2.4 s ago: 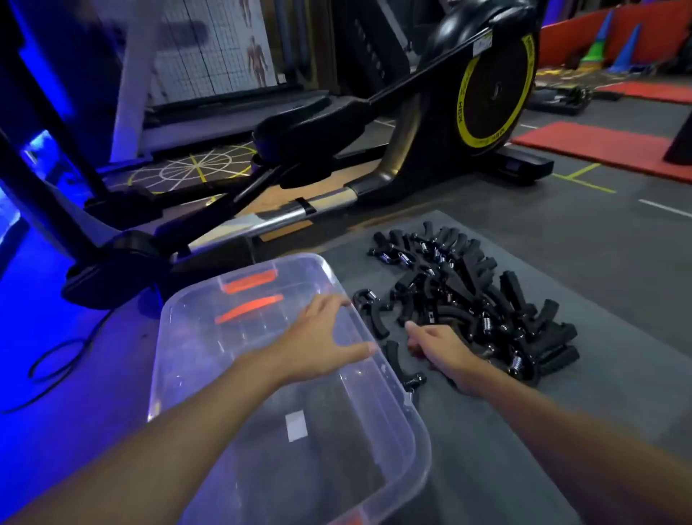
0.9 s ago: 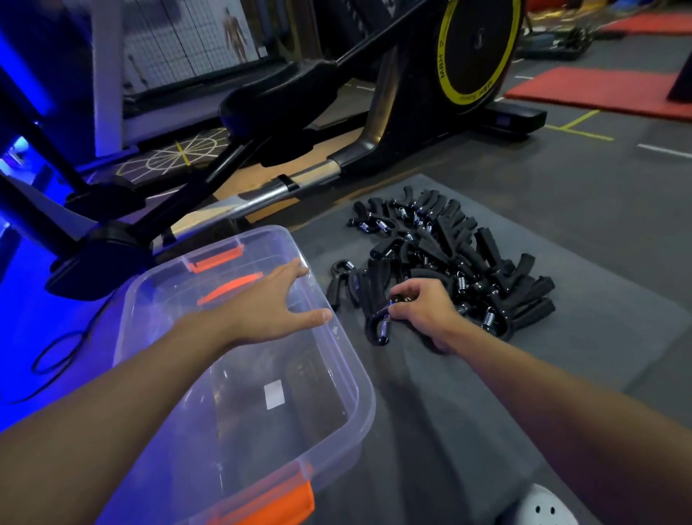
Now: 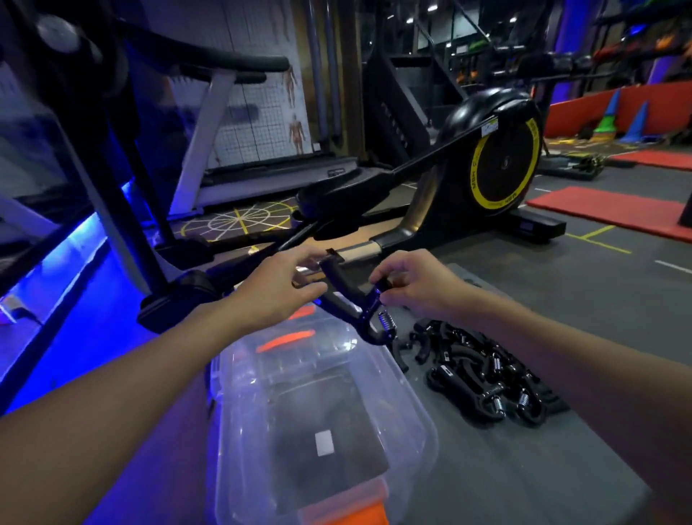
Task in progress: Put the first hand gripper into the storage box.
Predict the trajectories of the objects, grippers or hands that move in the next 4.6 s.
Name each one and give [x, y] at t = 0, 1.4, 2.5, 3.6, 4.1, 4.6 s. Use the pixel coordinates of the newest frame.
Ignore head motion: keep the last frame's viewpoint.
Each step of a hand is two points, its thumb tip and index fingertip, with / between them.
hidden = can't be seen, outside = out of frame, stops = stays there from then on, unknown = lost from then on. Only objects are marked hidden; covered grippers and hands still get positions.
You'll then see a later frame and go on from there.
black hand gripper: [359, 305] [284, 346] [291, 370] stops
left hand: [326, 284]/[337, 256] [253, 352]/[252, 328] [241, 396]/[238, 329] [241, 395]/[240, 331] [241, 396]/[240, 330] [286, 347]/[290, 331]
right hand: [382, 300]/[370, 287] [305, 330]/[307, 325] [303, 366]/[307, 347] [302, 360]/[319, 362] [302, 360]/[319, 361] [311, 312]/[319, 323]

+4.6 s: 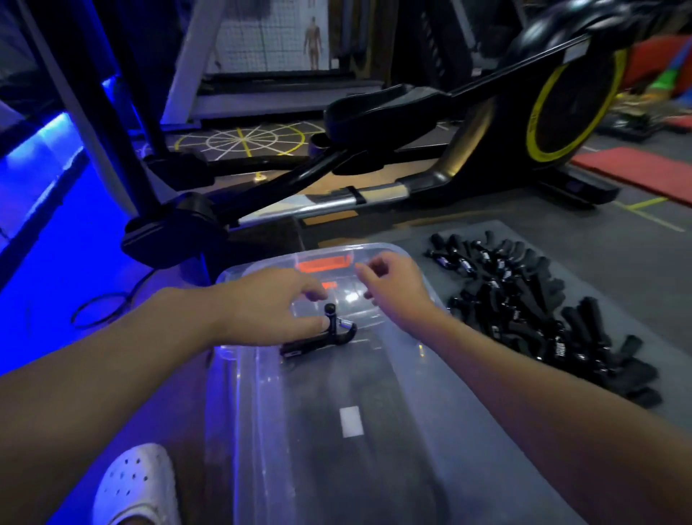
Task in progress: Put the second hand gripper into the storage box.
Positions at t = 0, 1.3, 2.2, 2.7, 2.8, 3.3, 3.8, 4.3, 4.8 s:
black hand gripper: hidden [528, 373] [525, 286] [397, 286] [371, 285] [321, 291] [329, 293] [333, 322] [324, 333]
left hand: [340, 323]/[335, 294] [512, 387]/[477, 336] [447, 311]/[446, 290] [365, 264]/[364, 221] [339, 272]/[344, 225] [302, 270]/[310, 252] [296, 275]/[307, 254] [273, 312]/[284, 286] [265, 365]/[263, 301]
right hand: [357, 267]/[366, 283] [518, 403]/[537, 363] [496, 313]/[515, 267] [399, 325]/[395, 252] [378, 323]/[374, 254] [343, 318]/[331, 262] [363, 274]/[357, 251] [355, 304]/[351, 295] [349, 322]/[345, 312]

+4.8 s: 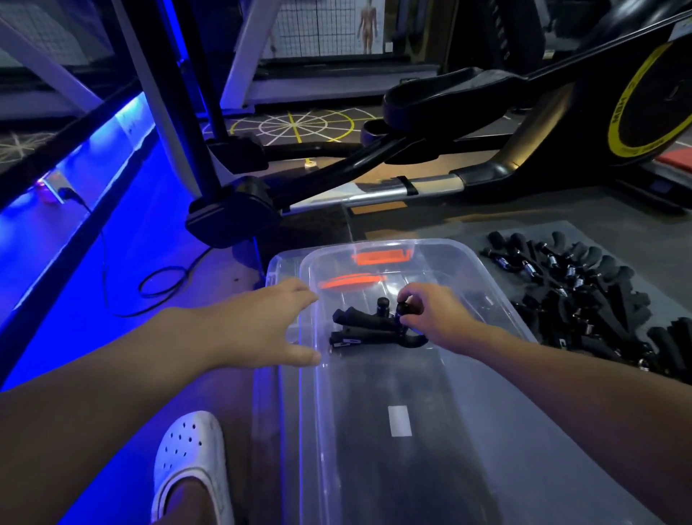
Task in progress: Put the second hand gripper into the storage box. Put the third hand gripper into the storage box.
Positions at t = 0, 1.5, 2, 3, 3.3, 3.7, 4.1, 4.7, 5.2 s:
black hand gripper: [381, 329] [371, 334] [368, 334] [366, 333] [367, 334] [367, 333] [374, 346] stops
black hand gripper: [594, 399] [594, 399] [594, 399] [594, 399] [594, 399] [594, 399] [594, 399] [594, 399] [582, 386]
left hand: [325, 357]/[323, 291] [325, 356]/[319, 291] [324, 357]/[319, 291] [324, 356]/[318, 294] [324, 356]/[319, 291] [323, 358]/[318, 291] [325, 354]/[320, 292] [494, 332]/[478, 308] [605, 405]/[553, 339]
right hand: [404, 320]/[400, 309] [384, 332]/[401, 325] [383, 343]/[394, 326] [378, 337]/[398, 317] [378, 337]/[398, 318] [377, 337]/[397, 318] [399, 340]/[413, 313] [547, 284]/[545, 279] [572, 407]/[589, 375]

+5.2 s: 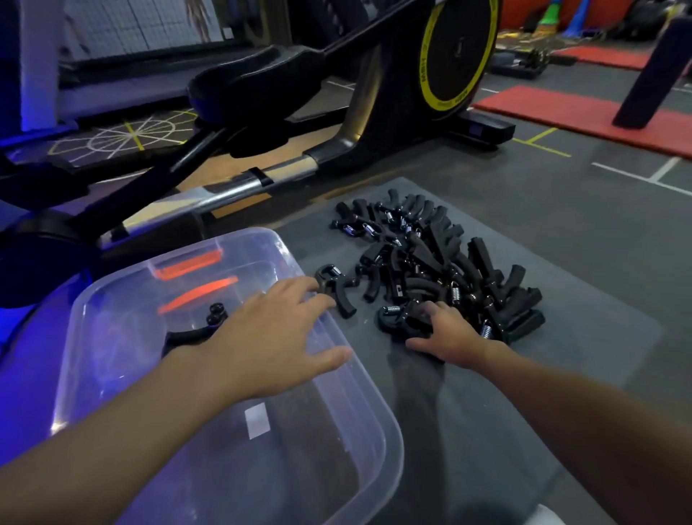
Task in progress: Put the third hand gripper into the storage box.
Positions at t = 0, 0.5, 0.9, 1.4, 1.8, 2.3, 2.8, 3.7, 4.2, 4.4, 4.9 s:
black hand gripper: [407, 324] [405, 338] [403, 336] [355, 261] [166, 301] [85, 331] [46, 351] [72, 309] [80, 317] [90, 321] [117, 342]
left hand: [353, 350]/[337, 299] [352, 354]/[339, 303] [343, 350]/[337, 301] [277, 296]/[276, 267] [153, 273]/[150, 220] [103, 294]/[91, 249] [101, 305]/[90, 286] [78, 316]/[75, 285] [83, 303]/[96, 280] [95, 307]/[103, 284] [92, 326]/[109, 314]
right hand: [404, 345]/[417, 311] [412, 387]/[415, 327] [414, 376]/[420, 308] [387, 308]/[377, 220] [263, 348]/[196, 233] [225, 331]/[140, 255] [195, 323]/[143, 270] [192, 281]/[177, 277] [173, 289]/[154, 251] [172, 293]/[156, 269] [192, 299]/[176, 285]

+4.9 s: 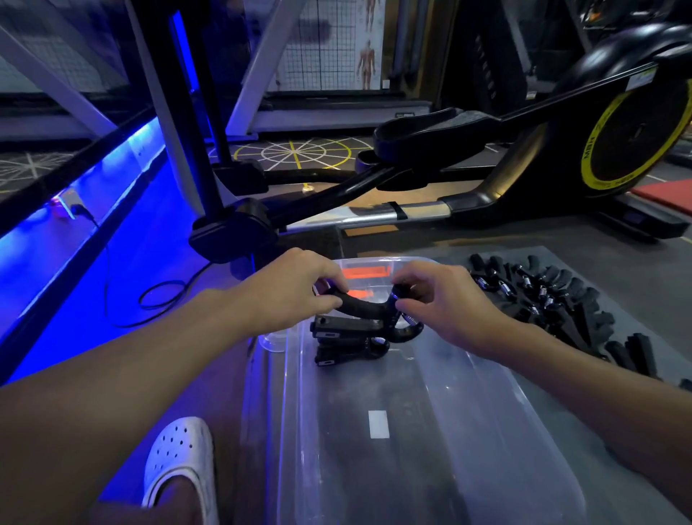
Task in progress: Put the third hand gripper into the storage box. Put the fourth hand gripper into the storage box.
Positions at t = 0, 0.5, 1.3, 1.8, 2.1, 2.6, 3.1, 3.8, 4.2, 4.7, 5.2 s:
black hand gripper: [368, 317] [369, 342] [351, 356] [351, 356] [349, 356] [348, 357] [345, 357] [344, 355] [346, 354] [346, 354] [354, 358]
left hand: [339, 299]/[350, 294] [303, 339]/[317, 295] [305, 350]/[312, 300] [306, 349]/[313, 300] [305, 352]/[312, 301] [306, 351]/[312, 301] [304, 351]/[312, 302] [306, 351]/[312, 301] [306, 351]/[312, 302] [304, 351]/[312, 301] [333, 340]/[334, 307]
right hand: [400, 302]/[394, 288] [393, 332]/[384, 323] [369, 346]/[366, 331] [373, 367]/[369, 328] [373, 366]/[367, 329] [368, 366]/[372, 326] [354, 357]/[359, 321] [351, 353]/[362, 309] [352, 353]/[367, 310] [351, 354]/[367, 309] [362, 321]/[376, 284]

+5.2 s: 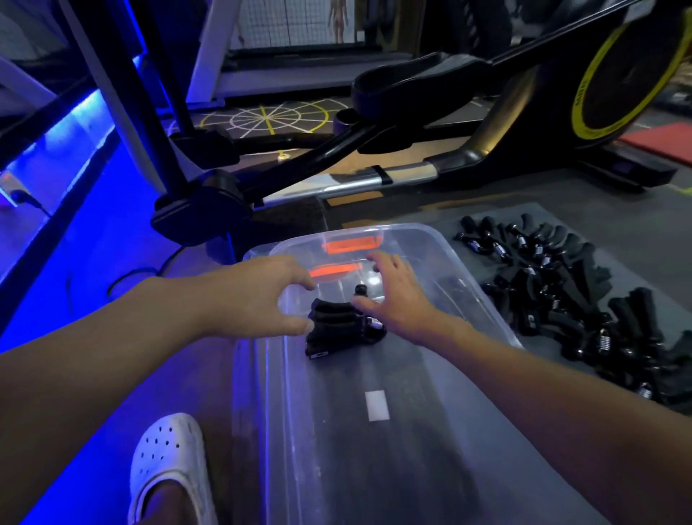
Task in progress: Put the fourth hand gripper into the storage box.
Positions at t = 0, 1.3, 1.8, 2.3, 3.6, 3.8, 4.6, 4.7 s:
black hand gripper: hidden [464, 300] [466, 293] [503, 276] [405, 257] [408, 276] [402, 269] [408, 285]
left hand: [321, 328]/[320, 288] [526, 336]/[500, 295] [511, 342]/[499, 292] [478, 291]/[468, 245] [394, 259]/[406, 236] [387, 245]/[391, 231] [358, 244]/[358, 211] [377, 250]/[375, 213]
right hand: [353, 299]/[366, 256] [466, 327]/[480, 329] [475, 312]/[484, 314] [519, 269]/[529, 265] [429, 219]/[439, 215] [422, 224]/[429, 214] [435, 256]/[427, 239] [430, 264]/[418, 247]

